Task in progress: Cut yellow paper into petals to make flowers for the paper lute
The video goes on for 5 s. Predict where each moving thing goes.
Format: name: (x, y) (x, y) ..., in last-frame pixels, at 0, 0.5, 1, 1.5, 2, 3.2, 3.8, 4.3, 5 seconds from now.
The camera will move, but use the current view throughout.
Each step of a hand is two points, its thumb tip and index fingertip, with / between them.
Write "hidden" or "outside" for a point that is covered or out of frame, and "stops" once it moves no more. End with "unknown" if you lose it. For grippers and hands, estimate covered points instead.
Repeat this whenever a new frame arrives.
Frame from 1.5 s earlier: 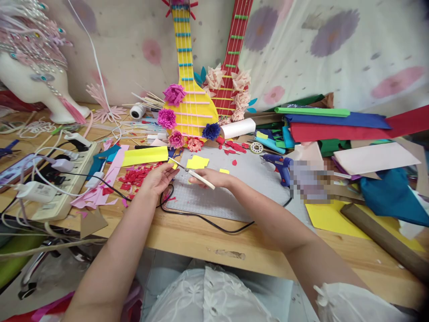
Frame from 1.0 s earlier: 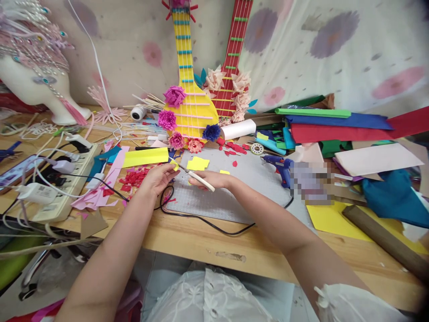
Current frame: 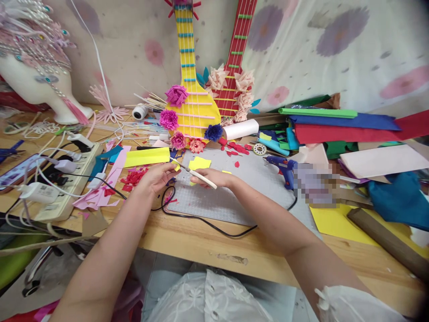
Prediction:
white-handled scissors: (192, 173) (189, 172) (193, 163) (201, 157) (207, 149) (198, 163) (195, 164) (195, 165) (193, 169)
small yellow paper petal: (176, 166) (171, 168) (176, 164) (184, 160) (190, 157) (183, 152) (181, 154) (180, 155) (178, 162)
left hand: (177, 166)/(175, 163) (172, 168)/(171, 164) (178, 166)/(166, 158) (184, 166)/(176, 154) (192, 159)/(182, 159) (183, 155)/(178, 155) (183, 157)/(178, 157) (181, 158)/(178, 157) (176, 164)/(173, 161)
right hand: (188, 182)/(196, 183) (185, 183)/(196, 182) (184, 162)/(188, 169) (187, 161)/(192, 160) (195, 158)/(202, 156) (192, 170)/(201, 176) (189, 170)/(198, 177) (188, 172)/(198, 176) (189, 179)/(199, 181)

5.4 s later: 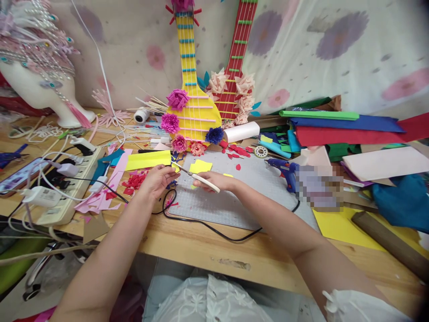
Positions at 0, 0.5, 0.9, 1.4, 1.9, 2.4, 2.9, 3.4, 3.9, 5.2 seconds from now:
white-handled scissors: (194, 174) (193, 175) (193, 175) (196, 174) (198, 174) (198, 174) (195, 166) (195, 167) (210, 151) (204, 169)
small yellow paper petal: (176, 167) (173, 168) (171, 170) (176, 166) (181, 167) (181, 166) (178, 167) (183, 167) (189, 161) (185, 163)
left hand: (175, 169)/(167, 169) (173, 171)/(164, 166) (171, 172)/(165, 167) (176, 167)/(166, 163) (181, 168)/(173, 164) (182, 168)/(174, 164) (179, 169)/(169, 165) (184, 170)/(172, 162) (184, 162)/(178, 160) (186, 163)/(174, 160)
right hand: (190, 186)/(201, 185) (190, 186)/(201, 185) (190, 186)/(200, 186) (192, 184)/(202, 183) (194, 182)/(204, 185) (194, 182)/(203, 184) (191, 172)/(199, 179) (182, 165)/(184, 169) (191, 160)/(198, 159) (202, 179)/(210, 172)

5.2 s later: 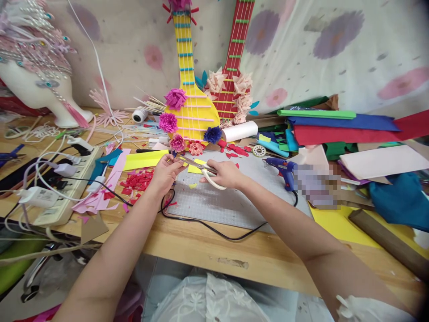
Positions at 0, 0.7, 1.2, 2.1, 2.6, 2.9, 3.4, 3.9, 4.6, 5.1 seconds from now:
white-handled scissors: (202, 168) (202, 168) (201, 168) (199, 168) (199, 168) (199, 167) (197, 163) (203, 151) (208, 150) (228, 147)
small yellow paper petal: (184, 163) (183, 164) (181, 164) (178, 164) (178, 167) (178, 168) (178, 165) (189, 166) (196, 163) (203, 157)
left hand: (184, 162)/(172, 159) (183, 163)/(171, 160) (181, 164)/(169, 160) (178, 165)/(165, 161) (180, 166)/(167, 162) (180, 166)/(167, 161) (178, 166)/(165, 162) (189, 166)/(175, 164) (195, 165)/(184, 163) (207, 155)/(193, 150)
right hand: (200, 179)/(208, 172) (200, 177)/(209, 171) (200, 177)/(208, 170) (197, 177)/(205, 170) (196, 178)/(204, 171) (197, 177)/(206, 172) (194, 172)/(203, 171) (189, 167)/(198, 161) (195, 167)/(203, 161) (215, 159)/(223, 157)

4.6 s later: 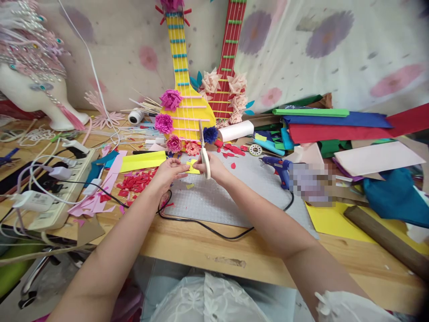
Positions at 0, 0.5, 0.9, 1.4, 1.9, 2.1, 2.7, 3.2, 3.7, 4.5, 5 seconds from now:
white-handled scissors: (204, 150) (224, 147) (249, 162) (245, 161) (245, 161) (245, 161) (246, 160) (246, 161) (246, 161) (248, 171) (254, 175)
small yellow paper petal: (192, 164) (199, 158) (220, 160) (217, 159) hidden hidden hidden hidden hidden (218, 159) (218, 159)
left hand: (191, 166)/(180, 163) (202, 155)/(189, 150) (222, 160)/(216, 149) (217, 160)/(217, 151) (217, 158)/(220, 158) (218, 159)/(221, 160) (224, 165)/(228, 163) (222, 175)/(226, 173) (223, 177)/(226, 177) (224, 172)/(222, 169) (229, 171)/(224, 170)
right hand: (191, 167)/(199, 162) (211, 159)/(219, 157) (243, 169)/(246, 168) (241, 170)/(244, 168) (242, 169)/(244, 167) (242, 169)/(244, 167) (243, 169)/(245, 168) (243, 170)/(245, 168) (241, 170)/(245, 169) (254, 176)/(255, 171) (226, 175)/(225, 165)

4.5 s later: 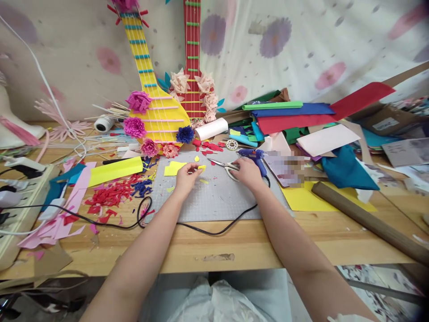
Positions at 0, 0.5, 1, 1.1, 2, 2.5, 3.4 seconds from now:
right hand: (233, 170)/(233, 165) (206, 173)/(204, 164) (207, 173)/(205, 167) (206, 174)/(205, 167) (207, 173)/(205, 167) (207, 173)/(205, 168) (205, 173)/(210, 164)

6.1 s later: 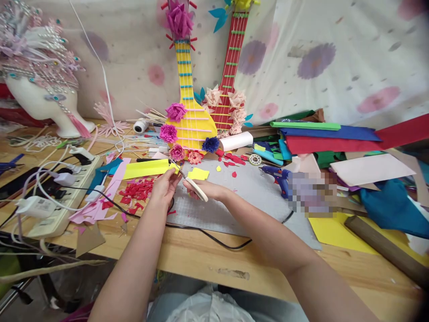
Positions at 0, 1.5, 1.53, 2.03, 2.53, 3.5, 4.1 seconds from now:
small folded yellow paper: (174, 167) (170, 172) (170, 172) (172, 171) (168, 173) (162, 177) (178, 174)
left hand: (175, 169)/(173, 167) (170, 172)/(169, 166) (170, 172)/(169, 166) (173, 172)/(170, 169) (168, 173)/(167, 168) (162, 179)/(165, 171) (179, 178)/(175, 173)
right hand: (181, 183)/(189, 193) (178, 188)/(189, 193) (178, 188)/(189, 193) (179, 185)/(189, 192) (177, 186)/(188, 192) (178, 192)/(191, 194) (180, 176)/(178, 179)

